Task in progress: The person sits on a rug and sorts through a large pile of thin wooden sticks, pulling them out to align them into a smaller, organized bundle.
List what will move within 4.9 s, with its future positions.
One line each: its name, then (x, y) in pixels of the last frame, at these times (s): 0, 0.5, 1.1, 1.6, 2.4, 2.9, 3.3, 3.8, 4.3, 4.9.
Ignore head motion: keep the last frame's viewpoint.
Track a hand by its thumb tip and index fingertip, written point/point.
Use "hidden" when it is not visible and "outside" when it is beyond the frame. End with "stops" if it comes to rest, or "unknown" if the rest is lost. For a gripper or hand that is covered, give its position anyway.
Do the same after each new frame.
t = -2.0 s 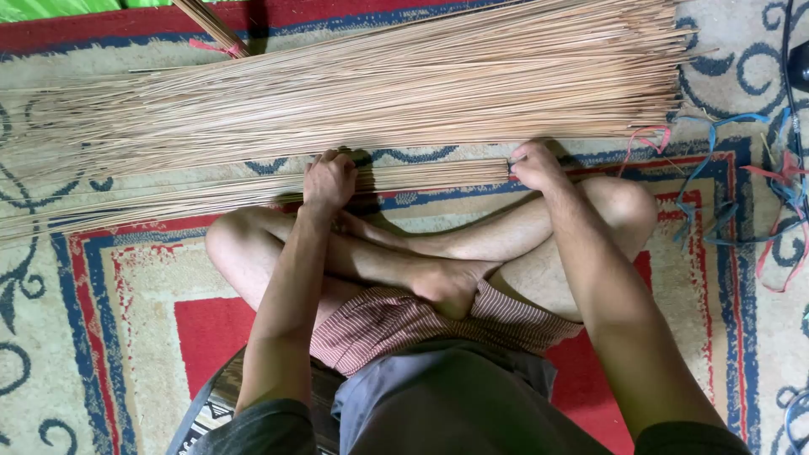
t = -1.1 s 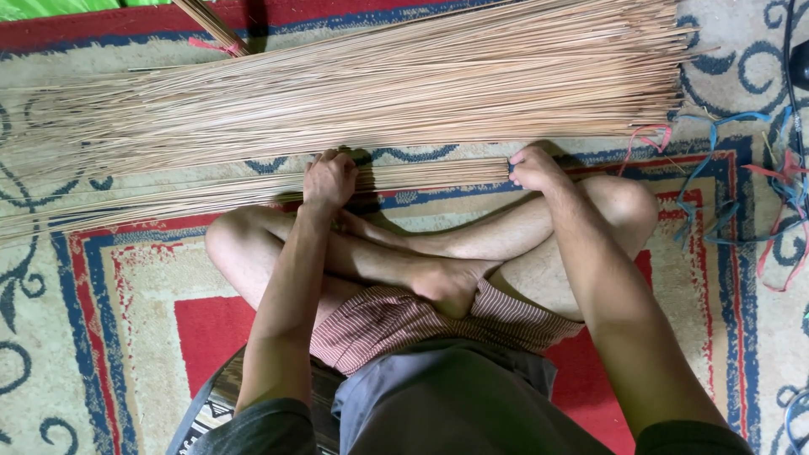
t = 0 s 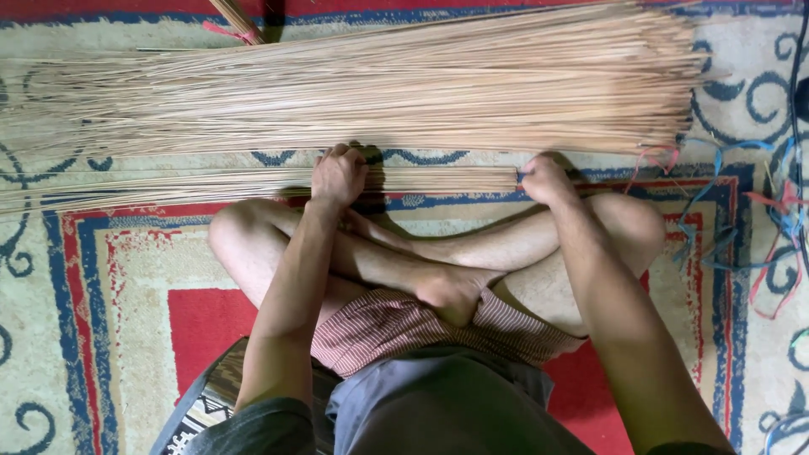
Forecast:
thin wooden stick: hidden hidden hidden hidden (356, 160) (280, 174) (259, 177) (286, 199) (269, 170) (286, 181)
left hand: (365, 168)/(361, 164) (362, 137)/(360, 134) (363, 100)/(360, 98) (353, 99)/(356, 95) (346, 164)/(342, 165) (420, 172)/(417, 169) (404, 180)/(401, 175) (435, 178)/(435, 181) (430, 172)/(422, 171) (387, 170)/(385, 168)
right hand: (527, 177)/(522, 173) (452, 132)/(451, 127) (415, 112)/(417, 108) (425, 117)/(427, 112) (487, 160)/(488, 158) (474, 169)/(471, 167) (489, 176)/(489, 172) (498, 174)/(497, 171) (520, 164)/(520, 162) (521, 167)/(518, 163)

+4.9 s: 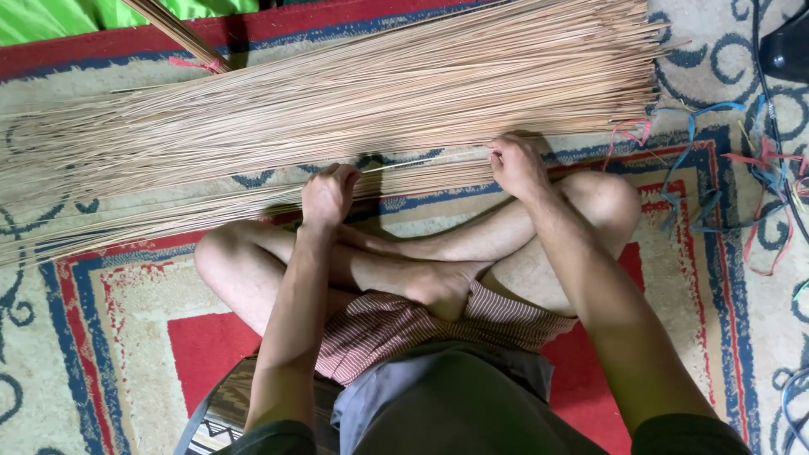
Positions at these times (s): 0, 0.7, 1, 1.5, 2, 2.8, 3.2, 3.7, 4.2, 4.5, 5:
small bundle of thin wooden sticks: (253, 202) (248, 200) (248, 199) (247, 198) (247, 199) (236, 203) stops
thin wooden stick: hidden hidden hidden hidden hidden hidden hidden hidden (306, 131) (331, 147) (319, 161)
left hand: (358, 176)/(356, 175) (357, 183)/(354, 182) (357, 185)/(353, 183) (357, 187)/(349, 184) (358, 187)/(350, 182) (348, 163)/(345, 156) (336, 131)/(334, 131) (341, 122)/(338, 123) (345, 124)/(343, 127) (326, 142)/(321, 146) (406, 158)/(403, 161)
right hand: (490, 157)/(487, 153) (502, 163)/(497, 154) (496, 170)/(501, 152) (493, 170)/(497, 153) (493, 168)/(497, 151) (464, 153)/(462, 147) (407, 132)/(405, 127) (390, 129)/(389, 123) (378, 131)/(374, 120) (433, 137)/(430, 134) (422, 160)/(418, 159)

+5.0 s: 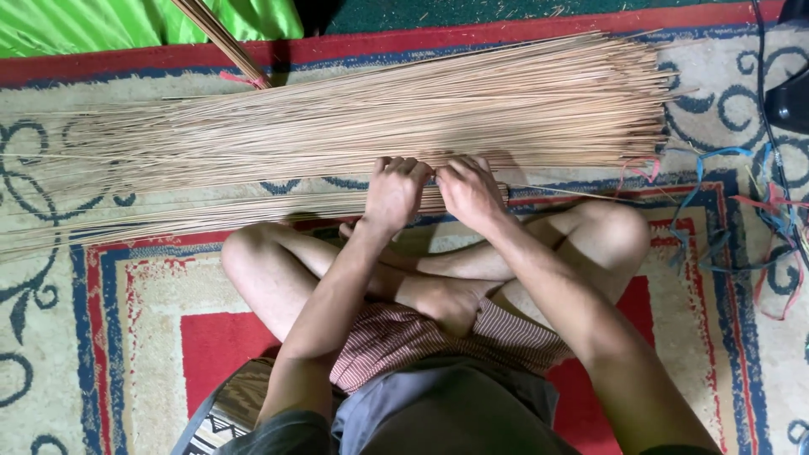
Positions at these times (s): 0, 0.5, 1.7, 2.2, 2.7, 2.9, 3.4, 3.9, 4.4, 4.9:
thin wooden stick: (348, 173) (313, 190) (266, 202) (279, 192) (281, 194) hidden hidden hidden hidden hidden
left hand: (428, 177)/(425, 179) (412, 185)/(409, 186) (431, 187)/(427, 186) (380, 183)/(376, 183) (373, 187)/(373, 184) stops
right hand: (442, 179)/(439, 178) (461, 188)/(457, 182) (484, 183)/(477, 182) (506, 177)/(505, 177) (507, 181)/(502, 179) (513, 182)/(503, 178) (513, 183)/(502, 179) stops

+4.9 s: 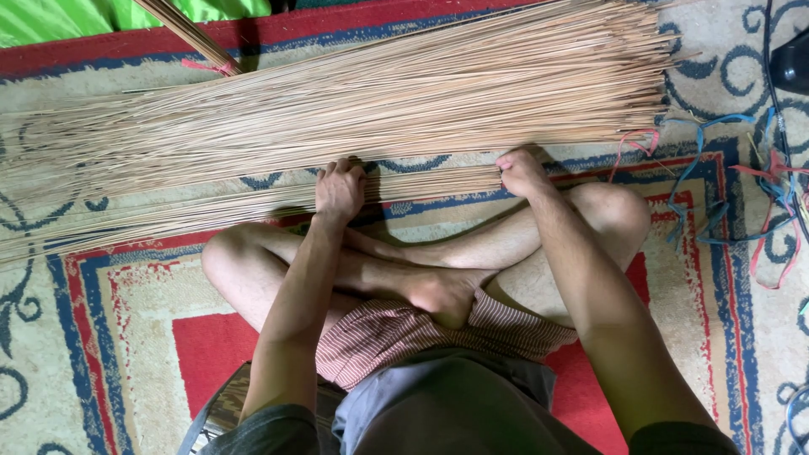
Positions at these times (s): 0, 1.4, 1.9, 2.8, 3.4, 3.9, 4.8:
left hand: (365, 183)/(361, 179) (365, 183)/(359, 180) (366, 182)/(359, 179) (367, 173)/(364, 170) (351, 146)/(350, 140) (360, 146)/(355, 140) (375, 145)/(375, 147)
right hand: (507, 173)/(493, 166) (514, 167)/(498, 161) (512, 165)/(497, 161) (481, 166)/(476, 160) (403, 153)/(401, 146) (399, 142)/(397, 138) (425, 143)/(422, 143)

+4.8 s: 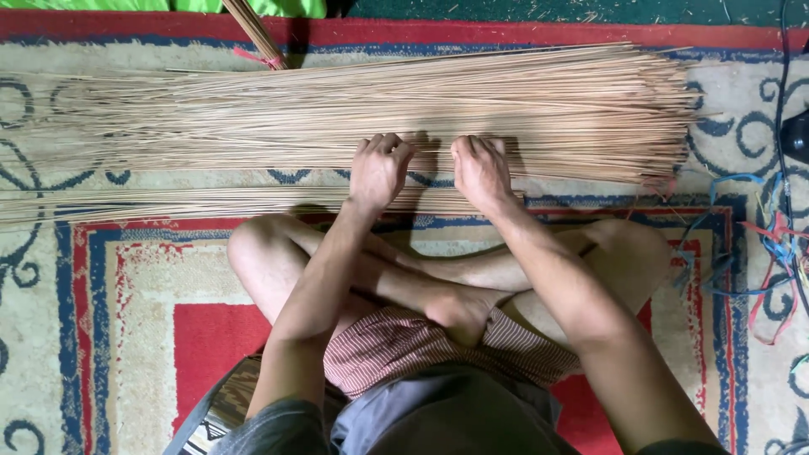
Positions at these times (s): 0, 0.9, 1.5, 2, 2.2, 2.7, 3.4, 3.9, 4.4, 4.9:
thin wooden stick: (354, 153) (361, 173) (329, 184) (304, 186) (297, 186) (293, 177) (290, 185) hidden hidden hidden
left hand: (411, 152)/(410, 154) (453, 180)/(450, 180) (439, 191)/(435, 188) (437, 193)/(435, 190) (451, 190)/(448, 190) (411, 181)/(409, 178) (380, 183)/(379, 180) (381, 182)/(379, 180) (375, 181)/(377, 180) (371, 183)/(375, 183)
right hand: (459, 158)/(457, 157) (481, 181)/(475, 182) (480, 193)/(475, 192) (488, 194)/(485, 192) (485, 196)/(483, 193) (527, 186)/(524, 189) (523, 188)/(522, 188) (522, 189)/(521, 188) (536, 187)/(526, 180) (531, 194)/(516, 186)

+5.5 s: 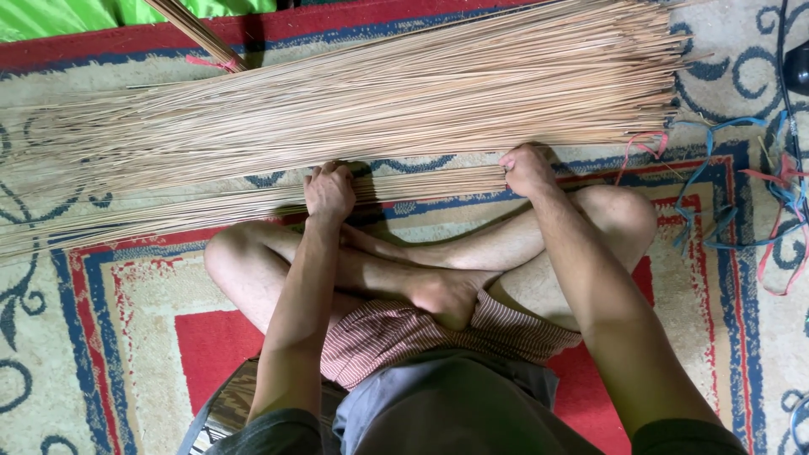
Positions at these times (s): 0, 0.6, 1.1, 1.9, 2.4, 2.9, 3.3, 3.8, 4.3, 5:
thin wooden stick: hidden hidden hidden hidden (341, 144) (338, 164) (352, 180) (326, 187) (314, 180) (275, 188)
left hand: (346, 181)/(350, 181) (347, 179)/(348, 180) (348, 180)/(349, 182) (360, 164)/(355, 151) (364, 149)/(362, 153) (367, 156)/(363, 161) (355, 183)/(350, 184) (415, 185)/(415, 183) (348, 181)/(345, 179) (389, 176)/(385, 175)
right hand: (514, 172)/(497, 165) (512, 165)/(498, 159) (513, 169)/(497, 164) (435, 174)/(434, 172) (430, 177)/(430, 174) (423, 165)/(417, 148) (443, 174)/(438, 171) (429, 184)/(428, 181) (489, 170)/(485, 163) (486, 165)/(481, 160)

